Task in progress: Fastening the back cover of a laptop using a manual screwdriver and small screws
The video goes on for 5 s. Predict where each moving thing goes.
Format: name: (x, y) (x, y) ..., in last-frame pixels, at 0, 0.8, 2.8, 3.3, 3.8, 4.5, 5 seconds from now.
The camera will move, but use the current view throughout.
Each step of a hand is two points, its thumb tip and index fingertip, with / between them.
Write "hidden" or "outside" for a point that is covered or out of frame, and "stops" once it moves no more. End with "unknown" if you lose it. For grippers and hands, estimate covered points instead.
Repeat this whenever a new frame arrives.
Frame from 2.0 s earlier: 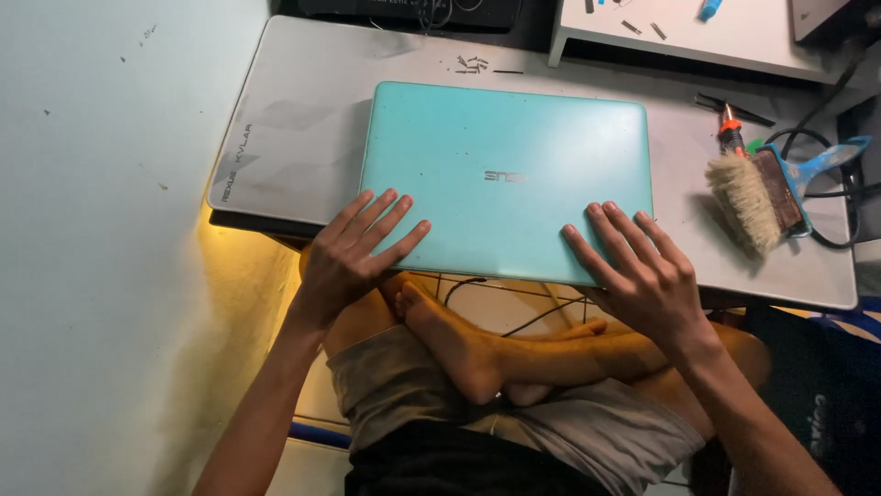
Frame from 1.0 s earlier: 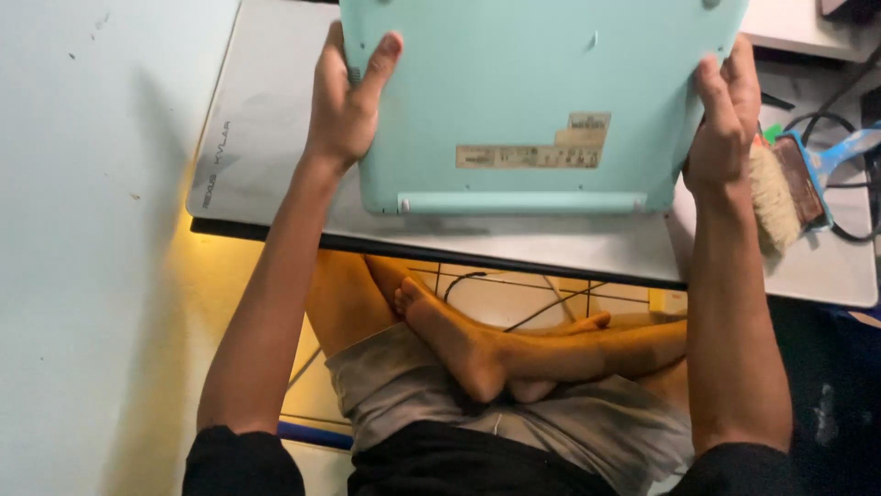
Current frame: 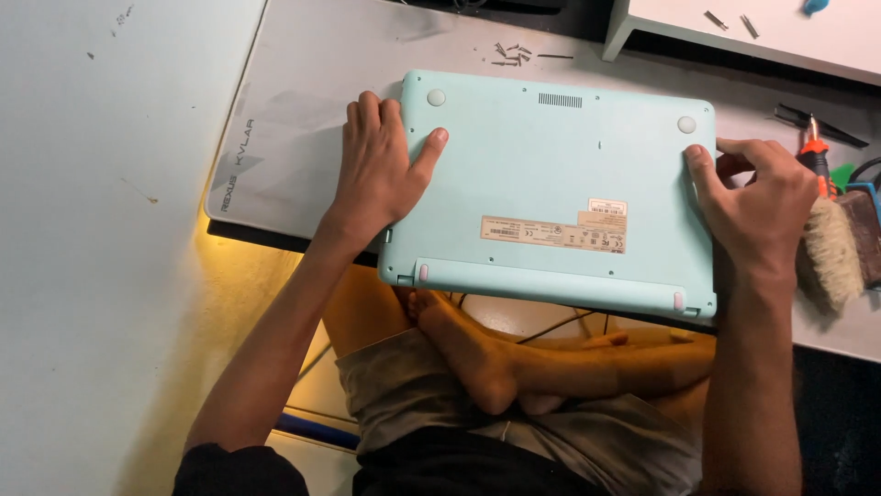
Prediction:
mint green laptop: (553, 193) (528, 203) (556, 220) stops
orange and black screwdriver: (814, 154) (814, 154) hidden (795, 143) (776, 122) (758, 142) (740, 144)
left hand: (440, 134)/(403, 129) (447, 143)/(450, 98) (353, 82)/(363, 97) (370, 132)/(367, 129) (398, 131)/(398, 127) (644, 28)/(651, 29) (563, 18)/(557, 28)
right hand: (699, 154)/(722, 145) (662, 264)/(686, 210) unknown

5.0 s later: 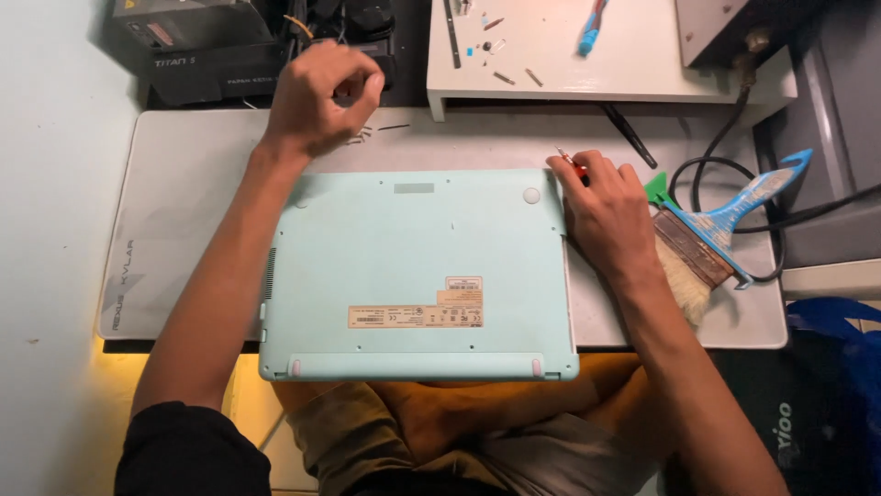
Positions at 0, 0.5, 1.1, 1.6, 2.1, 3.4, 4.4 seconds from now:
orange and black screwdriver: (580, 171) (502, 168) (423, 145) (418, 142) (424, 137) (415, 130) (415, 135)
small screw: hidden hidden hidden hidden (391, 128) (278, 176) (287, 173)
left hand: (374, 80)/(371, 90) (339, 108)/(344, 127) (367, 133)/(372, 130) (368, 133)/(374, 129) (392, 123)/(373, 127) (272, 178)/(276, 172) (278, 196)/(287, 174)
right hand: (572, 180)/(555, 155) (495, 184)/(494, 116) (422, 158)/(408, 137) (419, 156)/(403, 135) (425, 151)/(410, 130) (418, 145)/(402, 123) (415, 150)/(402, 130)

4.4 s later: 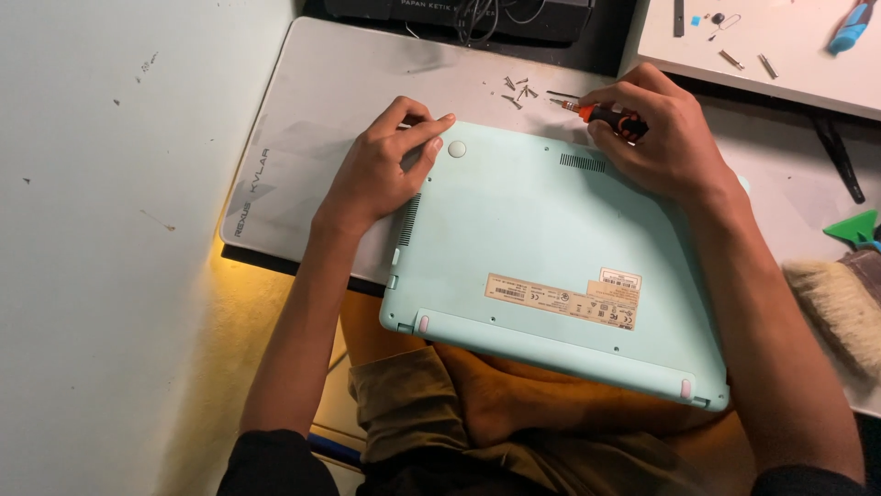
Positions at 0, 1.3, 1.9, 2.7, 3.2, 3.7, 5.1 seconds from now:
orange and black screwdriver: (599, 114) (566, 93) (549, 114) (538, 118) (541, 115) (584, 133) (571, 122)
small screw: hidden hidden hidden hidden (522, 110) (548, 156) (550, 162)
left hand: (435, 145)/(453, 123) (433, 149)/(441, 137) (488, 101)/(494, 97) (483, 93)/(509, 95) (471, 94)/(505, 102) (477, 94)/(506, 108) (479, 88)/(508, 97)
right hand: (593, 130)/(586, 105) (544, 105)/(556, 74) (529, 121)/(534, 108) (533, 127)/(535, 109) (529, 128)/(535, 108) (556, 159)/(562, 153) (553, 139)/(551, 116)

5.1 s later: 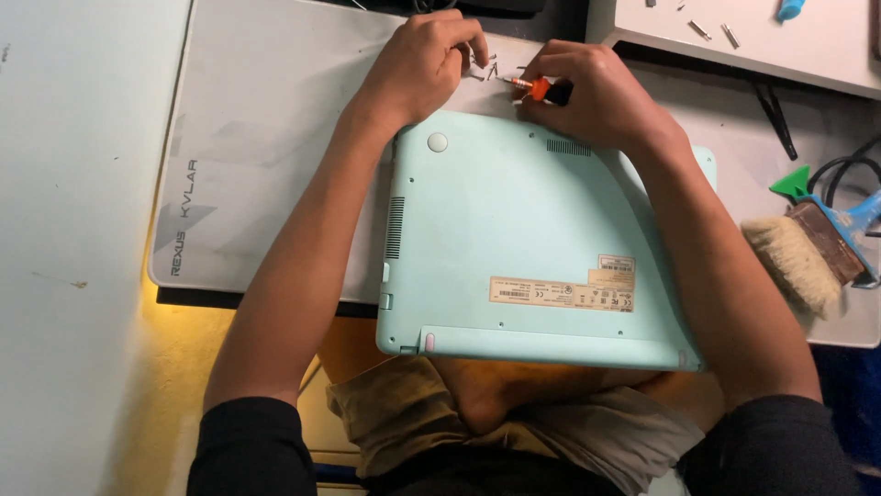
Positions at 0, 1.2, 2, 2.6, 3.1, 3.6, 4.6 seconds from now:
orange and black screwdriver: (545, 91) (657, 131) (642, 118) (530, 61) (664, 110) (739, 157) (753, 145)
small screw: (520, 102) (613, 147) (600, 148) (603, 150) stops
small screw: hidden hidden hidden (487, 70) (636, 118) (715, 166) (706, 165)
right hand: (526, 110)/(524, 85) (629, 156)/(627, 137) (609, 153)/(624, 111) (502, 74)/(500, 58) (630, 122)/(642, 113) (716, 166)/(723, 149) (703, 165)/(724, 140)

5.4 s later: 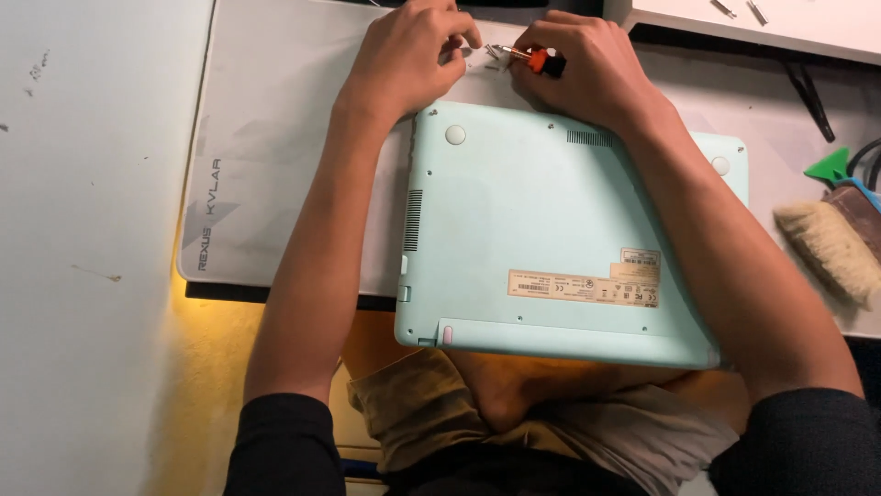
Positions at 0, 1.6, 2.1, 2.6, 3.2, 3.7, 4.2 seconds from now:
orange and black screwdriver: (542, 62) (545, 54) (653, 123) (878, 319) (801, 344) (780, 311) (772, 331)
small screw: hidden (514, 52) (603, 108) (790, 296) (734, 339) (717, 308) (723, 310)
small screw: hidden (390, 186) (372, 292) (379, 328) (383, 315) (392, 317) (393, 307)
left hand: (452, 53)/(470, 49) (392, 200)/(388, 191) (369, 310)/(369, 303) (369, 342)/(379, 330) (380, 331)/(384, 320) (386, 332)/(394, 323) (385, 321)/(394, 310)
right hand: (519, 68)/(519, 50) (518, 55)/(518, 34) (604, 108)/(619, 107) (802, 307)/(807, 297) (748, 349)/(750, 333) (735, 312)/(738, 298) (729, 328)/(741, 303)

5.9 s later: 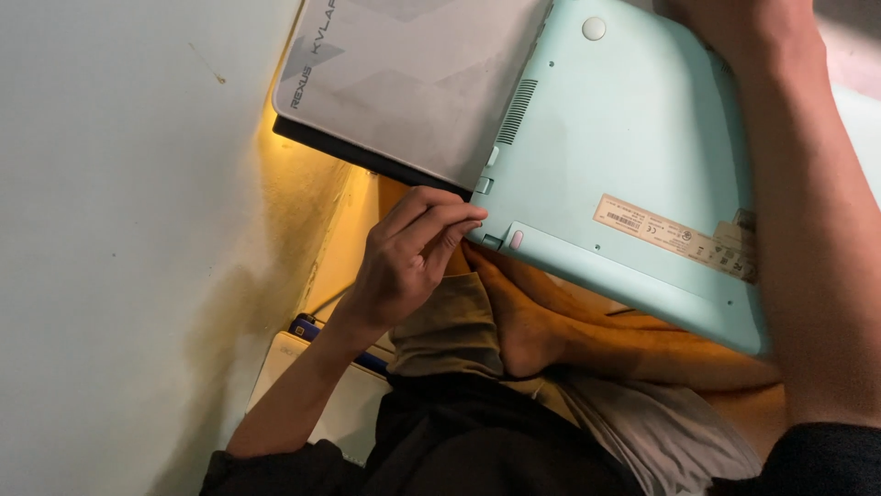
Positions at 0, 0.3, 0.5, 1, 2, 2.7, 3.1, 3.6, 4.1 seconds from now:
orange and black screwdriver: hidden hidden outside outside outside (875, 101) outside (821, 320) (767, 311)
small screw: (483, 220) (479, 217) (485, 240) (486, 237) (505, 225) (505, 225) hidden hidden hidden
small screw: hidden hidden hidden hidden outside (804, 84) (650, 222) (598, 254) (598, 254)
small screw: hidden hidden hidden hidden hidden (805, 90) (799, 246) (747, 312) (710, 307)
left hand: (473, 223)/(482, 210) (461, 228)/(475, 209) (456, 248)/(482, 222) (470, 271)/(485, 228) outside (787, 106)/(822, 83) (618, 227)/(660, 219) (569, 262)/(603, 253) (566, 262)/(604, 252)

